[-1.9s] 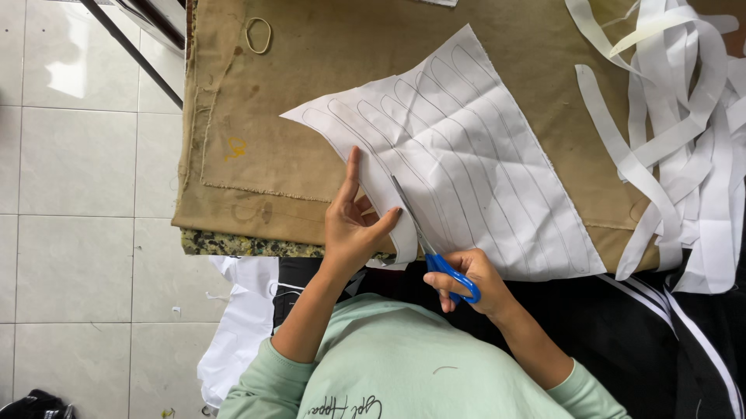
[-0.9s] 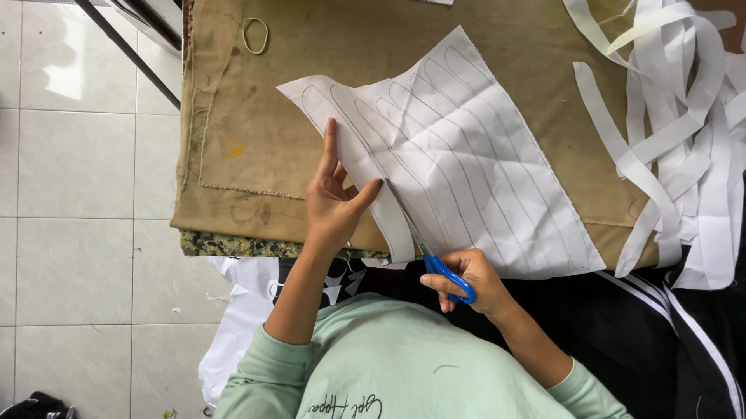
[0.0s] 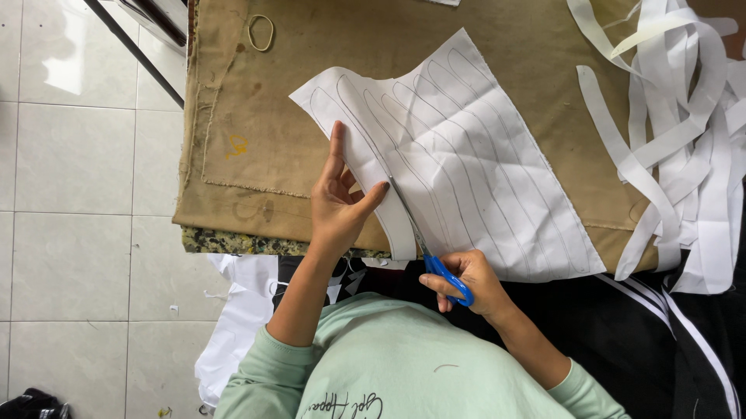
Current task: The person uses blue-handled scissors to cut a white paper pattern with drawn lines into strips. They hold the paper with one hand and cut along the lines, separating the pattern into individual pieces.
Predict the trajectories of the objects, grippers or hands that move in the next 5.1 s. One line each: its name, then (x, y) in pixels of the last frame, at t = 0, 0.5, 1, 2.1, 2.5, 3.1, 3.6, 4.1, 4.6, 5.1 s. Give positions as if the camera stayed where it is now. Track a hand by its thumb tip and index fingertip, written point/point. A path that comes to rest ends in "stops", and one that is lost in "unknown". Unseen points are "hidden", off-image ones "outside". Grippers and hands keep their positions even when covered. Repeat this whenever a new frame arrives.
left hand: (385, 184)/(332, 125) (389, 185)/(335, 124) (388, 187)/(334, 126) (393, 195)/(339, 130) (380, 177)/(330, 118) (385, 183)/(334, 121) (387, 188)/(337, 127) (389, 191)/(340, 129) (391, 195)/(345, 131) (391, 196)/(346, 133)
right hand: (420, 280)/(440, 291) (418, 276)/(439, 289) (416, 279)/(439, 291) (413, 273)/(435, 287) (413, 275)/(437, 288) (412, 273)/(435, 285) (412, 271)/(431, 282) (413, 269)/(430, 279) (411, 268)/(428, 279) (408, 266)/(426, 280)

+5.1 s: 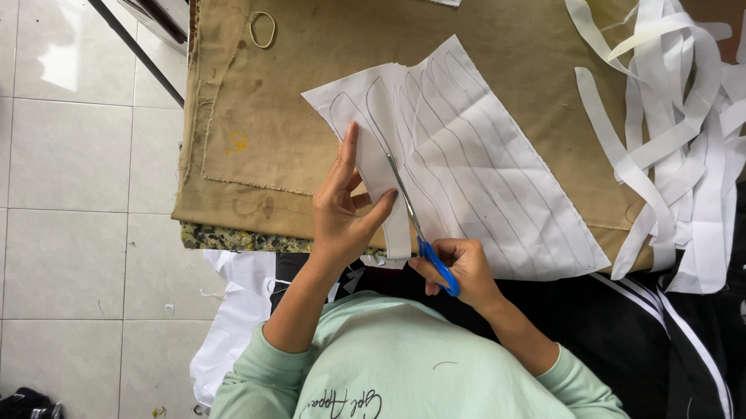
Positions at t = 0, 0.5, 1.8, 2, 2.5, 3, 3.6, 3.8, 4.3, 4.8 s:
white pattern sheet with drawn lines: (472, 171) (476, 170) (479, 171) (481, 171) (484, 172) stops
long white pattern strip: (379, 178) (382, 181) (388, 187) (388, 188) (386, 185) (387, 188) (390, 189) (391, 191) stops
left hand: (394, 192)/(350, 128) (396, 197)/(357, 132) (399, 207)/(369, 138) (400, 207)/(371, 138) (391, 188)/(359, 125) (395, 195)/(366, 131) (398, 200)/(373, 137) (398, 202)/(375, 138) stops
right hand: (409, 262)/(427, 276) (409, 260)/(428, 275) (411, 255)/(428, 266) (412, 254)/(430, 267) (410, 260)/(426, 269) (409, 258)/(422, 268) (410, 255)/(423, 265) stops

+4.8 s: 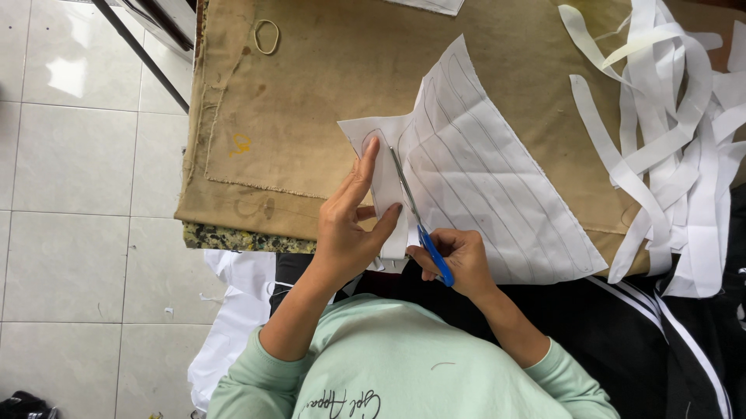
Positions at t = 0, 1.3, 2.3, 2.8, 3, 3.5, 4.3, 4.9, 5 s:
blue-handled scissors: (420, 225) (424, 220) (422, 218) (450, 199) (521, 147) (590, 111) (529, 130) (475, 192) (461, 214)
white pattern sheet with drawn lines: (481, 175) (483, 174) (480, 176) (454, 172) (454, 172) (454, 172) (456, 173) (519, 147) (519, 147)
long white pattern strip: (389, 194) (391, 205) (392, 206) (385, 208) (351, 212) (304, 311) (322, 237) (387, 255) (397, 263)
left hand: (396, 206)/(374, 141) (399, 218)/(386, 157) (400, 221)/(390, 162) (392, 230)/(392, 176) (349, 227)/(353, 186) (307, 301)/(306, 303) (311, 227)/(316, 220) (377, 246)/(386, 239) (390, 257)/(402, 235)
right hand: (408, 251)/(423, 262) (410, 248)/(428, 256) (409, 246)/(426, 253) (428, 218)/(441, 225) (492, 188)/(546, 167) (565, 144)/(588, 148) (532, 148)/(541, 148) (435, 262)/(440, 223) (413, 262)/(427, 243)

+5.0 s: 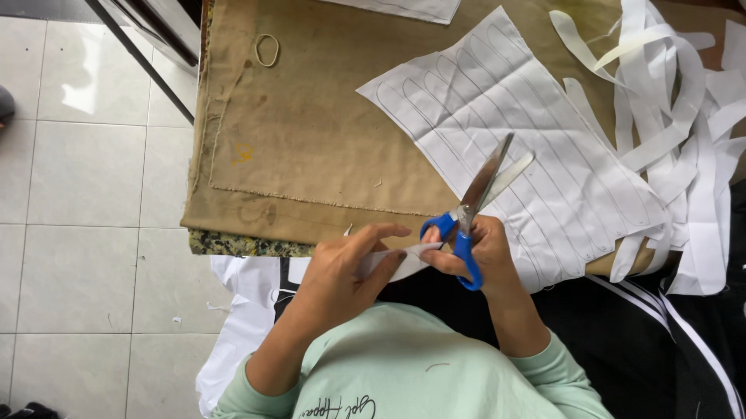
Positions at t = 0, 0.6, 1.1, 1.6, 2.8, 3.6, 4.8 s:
blue-handled scissors: (465, 214) (557, 222) (500, 218) (507, 220) (453, 239) (450, 243) (453, 246)
long white pattern strip: (402, 261) (339, 239) (333, 216) (335, 212) (333, 203) (338, 201) (339, 204)
left hand: (396, 253)/(407, 231) (189, 198)/(148, 176) (447, 294)/(454, 258) (444, 262)/(449, 253) (417, 174)/(435, 181) (438, 182)/(456, 179) (446, 199)/(453, 179)
right hand: (418, 261)/(432, 242) (511, 248)/(525, 246) (454, 252)/(468, 245) (459, 252)/(472, 249) (430, 283)/(437, 274) (429, 282)/(436, 278) (429, 283)/(436, 285)

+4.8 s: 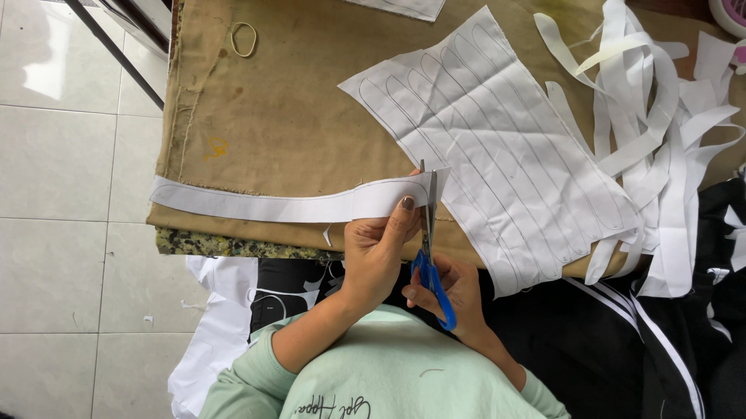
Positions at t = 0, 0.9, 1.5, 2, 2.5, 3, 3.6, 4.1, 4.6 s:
left hand: (415, 203)/(423, 182) (412, 201)/(424, 185) (408, 206)/(418, 196) (404, 211)/(412, 208) (402, 208)/(409, 211) (397, 210)/(403, 213) (396, 211)/(401, 215) (370, 192)/(344, 173) (394, 207)/(376, 170)
right hand: (401, 288)/(409, 290) (402, 285)/(414, 298) (407, 287)/(421, 301) (411, 287)/(424, 300) (415, 288)/(431, 298) (416, 287)/(433, 297) (417, 287)/(436, 299) (400, 298)/(417, 312) (395, 295)/(411, 310)

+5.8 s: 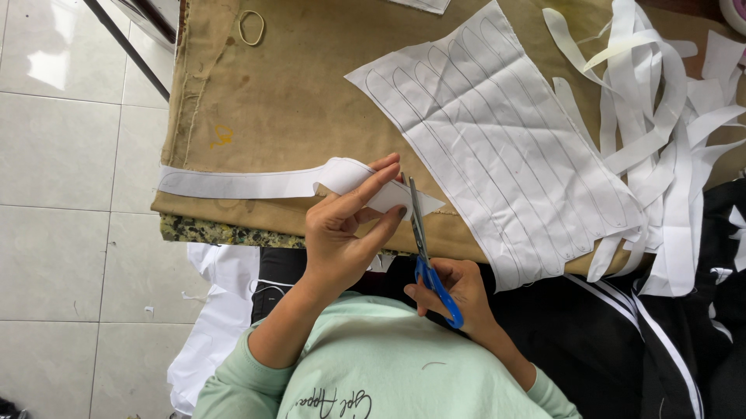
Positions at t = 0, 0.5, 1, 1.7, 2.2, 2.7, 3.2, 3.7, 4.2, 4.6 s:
blue-handled scissors: (422, 253) (423, 253) (423, 251) (422, 255) (424, 260) (426, 263) (426, 267) stops
left hand: (406, 212)/(395, 167) (410, 216)/(400, 171) (410, 217)/(400, 172) (404, 222)/(394, 169) (400, 227)/(391, 173) (393, 233)/(384, 172) (391, 237)/(383, 175) (391, 241)/(388, 178) (391, 244)/(389, 179) (372, 219)/(360, 161)
right hand: (405, 289)/(419, 303) (403, 293)/(413, 305) (404, 294)/(412, 301) (404, 295)/(417, 304) (410, 297)/(426, 305) (414, 298)/(434, 307) stops

